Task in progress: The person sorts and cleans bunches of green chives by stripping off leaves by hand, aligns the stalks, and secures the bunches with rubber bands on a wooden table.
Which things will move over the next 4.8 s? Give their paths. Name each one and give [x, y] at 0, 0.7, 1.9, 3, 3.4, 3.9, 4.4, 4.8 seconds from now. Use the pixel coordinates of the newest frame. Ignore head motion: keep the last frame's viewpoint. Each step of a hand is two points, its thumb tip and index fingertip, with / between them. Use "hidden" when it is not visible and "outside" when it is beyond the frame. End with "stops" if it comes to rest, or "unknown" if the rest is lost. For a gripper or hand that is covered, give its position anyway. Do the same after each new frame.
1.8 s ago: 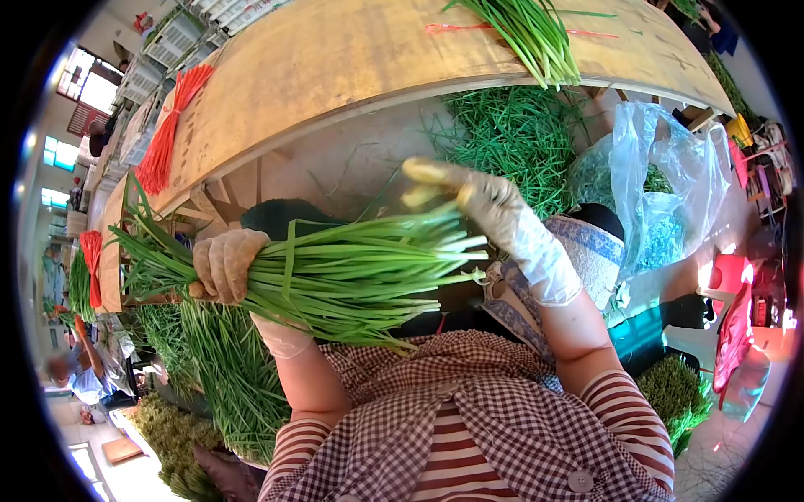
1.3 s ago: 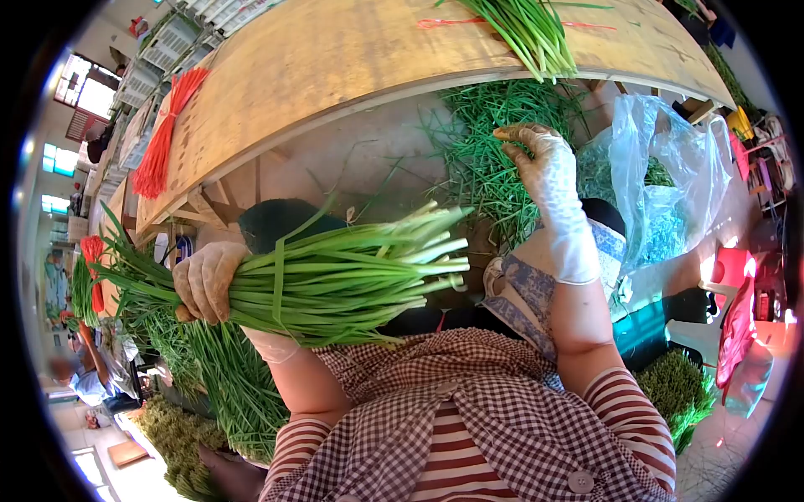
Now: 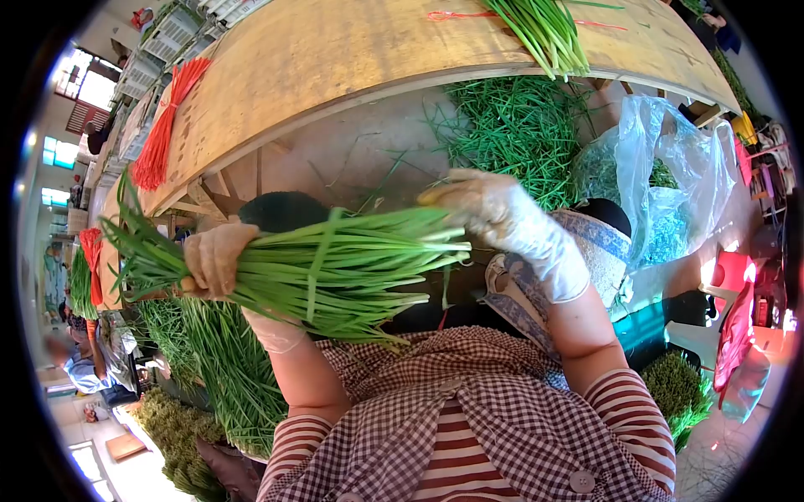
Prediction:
large bunch of green chives: [295, 266] [300, 225] [310, 226] [332, 225] [337, 226] [315, 209] [314, 194] [316, 183]
few loose chive stalks: hidden hidden hidden hidden [429, 189] [522, 154] [421, 212] [484, 45]
left hand: [181, 285]/[194, 284] [212, 225]/[225, 231] [232, 221]/[246, 226] [264, 221]/[274, 224] [264, 217]/[276, 219] [235, 226]/[243, 229] [377, 203]/[365, 176] [391, 221]/[379, 186]
right hand: [462, 218]/[439, 210] [492, 145]/[479, 142] [440, 208]/[432, 197] [443, 200]/[434, 185] [454, 197]/[439, 169] [634, 134]/[620, 126] [439, 168]/[443, 156] [518, 84]/[513, 62]

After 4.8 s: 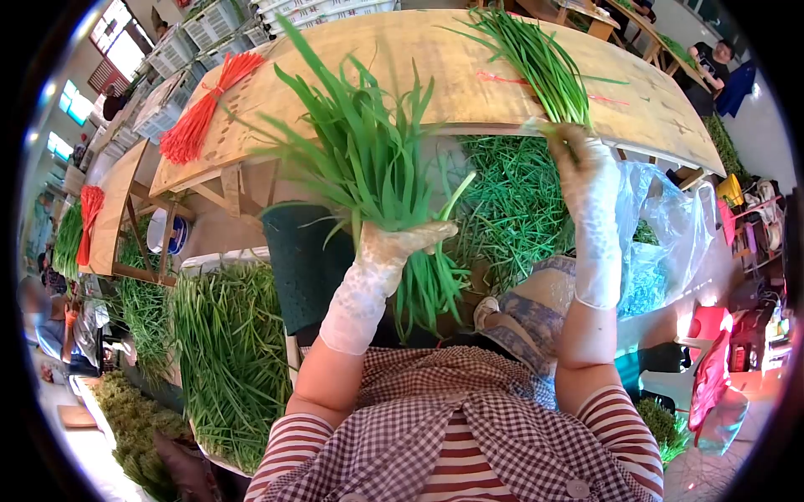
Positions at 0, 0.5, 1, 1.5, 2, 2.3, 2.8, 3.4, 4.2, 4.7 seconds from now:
large bunch of green chives: [383, 188] [346, 238] [351, 221] [361, 223] [365, 224] [354, 226] [338, 235] [355, 233] stops
few loose chive stalks: [534, 113] [583, 14] hidden hidden hidden hidden hidden hidden hidden hidden
left hand: [443, 229]/[432, 203] [309, 195]/[319, 194] [260, 220]/[274, 208] [279, 218]/[292, 210] [283, 220]/[293, 214] [275, 225]/[284, 222] [257, 232]/[265, 248] [279, 228]/[289, 237] [282, 222]/[289, 239] [267, 221]/[276, 232]
right hand: [548, 144]/[547, 128] [604, 52]/[612, 52] [488, 207]/[483, 184] [489, 199]/[491, 179] [486, 215]/[487, 198] [467, 232]/[468, 218] [508, 189]/[496, 193] [466, 200]/[461, 200] [460, 210]/[452, 214] [503, 207]/[491, 203]

